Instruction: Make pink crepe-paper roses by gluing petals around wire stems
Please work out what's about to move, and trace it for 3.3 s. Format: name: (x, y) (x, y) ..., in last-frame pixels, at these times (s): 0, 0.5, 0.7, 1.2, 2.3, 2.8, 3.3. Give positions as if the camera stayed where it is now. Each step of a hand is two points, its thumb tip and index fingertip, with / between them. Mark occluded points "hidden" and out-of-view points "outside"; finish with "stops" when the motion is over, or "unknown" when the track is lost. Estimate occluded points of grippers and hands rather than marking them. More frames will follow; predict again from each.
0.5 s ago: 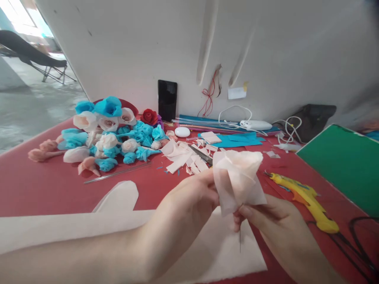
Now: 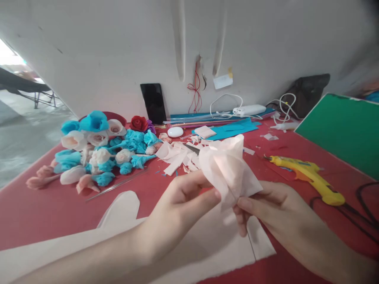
pale pink crepe-paper rose on wire stem: (228, 170) (230, 173) (229, 173) (223, 173) (225, 179) (223, 182) (224, 183)
left hand: (225, 192)/(242, 191) (232, 191)/(254, 193) (229, 188)/(246, 194) (226, 185)/(232, 187) (229, 196)/(237, 190) (239, 206)/(234, 208) (237, 201)/(234, 193)
right hand: (231, 201)/(238, 217) (231, 205)/(235, 222) (231, 204)/(233, 221) (230, 206)/(222, 223) (229, 209)/(224, 217) (226, 225)/(237, 231) (228, 209)/(236, 228)

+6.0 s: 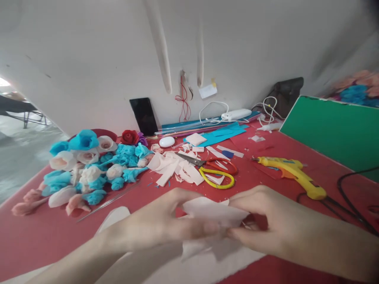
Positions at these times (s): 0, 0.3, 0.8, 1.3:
pale pink crepe-paper rose on wire stem: (210, 221) (208, 232) (209, 229) (216, 228)
left hand: (211, 221)/(211, 216) (212, 244)/(217, 228) (207, 230)/(216, 225) (207, 235)/(227, 217)

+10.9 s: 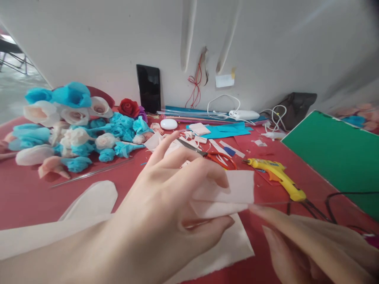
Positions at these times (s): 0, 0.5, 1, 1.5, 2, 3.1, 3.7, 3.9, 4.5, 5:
pale pink crepe-paper rose on wire stem: (218, 197) (218, 205) (210, 215) (207, 214) (208, 212) (215, 228) (215, 230) (211, 226) (214, 204) (221, 187)
left hand: (219, 202)/(222, 190) (215, 212)/(223, 198) (210, 207)/(226, 193) (211, 214)/(222, 215) (216, 218)/(222, 216) (215, 226)/(229, 223) (210, 227)/(219, 238) (211, 226)/(222, 233) (210, 161)/(220, 196) (197, 164)/(217, 166)
right hand: (275, 230)/(261, 217) (255, 233)/(238, 217) (254, 239)/(230, 226) (252, 248)/(227, 228) unknown

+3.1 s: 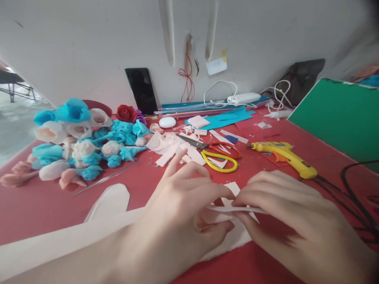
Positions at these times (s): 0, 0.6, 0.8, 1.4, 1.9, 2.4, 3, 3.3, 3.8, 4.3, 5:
pale pink crepe-paper rose on wire stem: (218, 213) (217, 215) (214, 212) (213, 192) (219, 174) (220, 171) (258, 179) (264, 190) (263, 177) (228, 181) (214, 191)
left hand: (219, 212)/(231, 207) (213, 213)/(221, 222) (214, 212)/(224, 217) (204, 152)/(219, 184) (192, 156)/(211, 156) (228, 189)/(228, 175) (206, 165)/(219, 209) (214, 179)/(225, 214) (238, 208)/(236, 206) (237, 203)/(229, 182) (256, 213)/(228, 183)
right hand: (245, 204)/(237, 211) (255, 212)/(243, 223) (253, 213)/(243, 221) (244, 191)/(243, 200) (243, 179)/(240, 183) (229, 192)/(222, 197) (238, 190)/(226, 187) (236, 188)/(229, 197) (232, 195)/(231, 213) (227, 209)/(226, 227) (231, 218)/(236, 237)

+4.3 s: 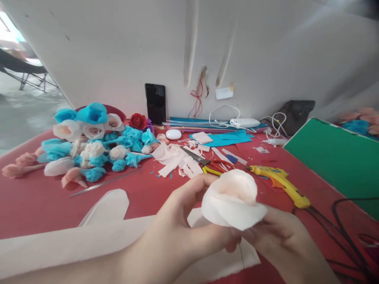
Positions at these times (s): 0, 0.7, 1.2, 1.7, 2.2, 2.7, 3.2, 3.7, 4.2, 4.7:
pale pink crepe-paper rose on wire stem: (233, 201) (220, 209) (224, 212) (218, 208) (208, 212) (204, 209) (212, 252) (217, 244) (219, 238) (217, 224)
left hand: (243, 223)/(235, 202) (260, 233)/(234, 203) (255, 241)/(234, 209) (252, 247)/(248, 256) (245, 236)/(245, 231) (236, 223)/(235, 226) (220, 214)/(234, 226) (239, 257)/(235, 259) (229, 244)/(232, 239) (230, 220)/(224, 219)
right hand: (231, 228)/(228, 247) (234, 238)/(237, 259) (239, 223)/(226, 226) (234, 233)/(230, 257) (227, 238)/(228, 258) (225, 230)/(236, 249) (242, 259)/(266, 276) (241, 261)/(265, 264) (242, 240)/(270, 251) (269, 195)/(261, 190)

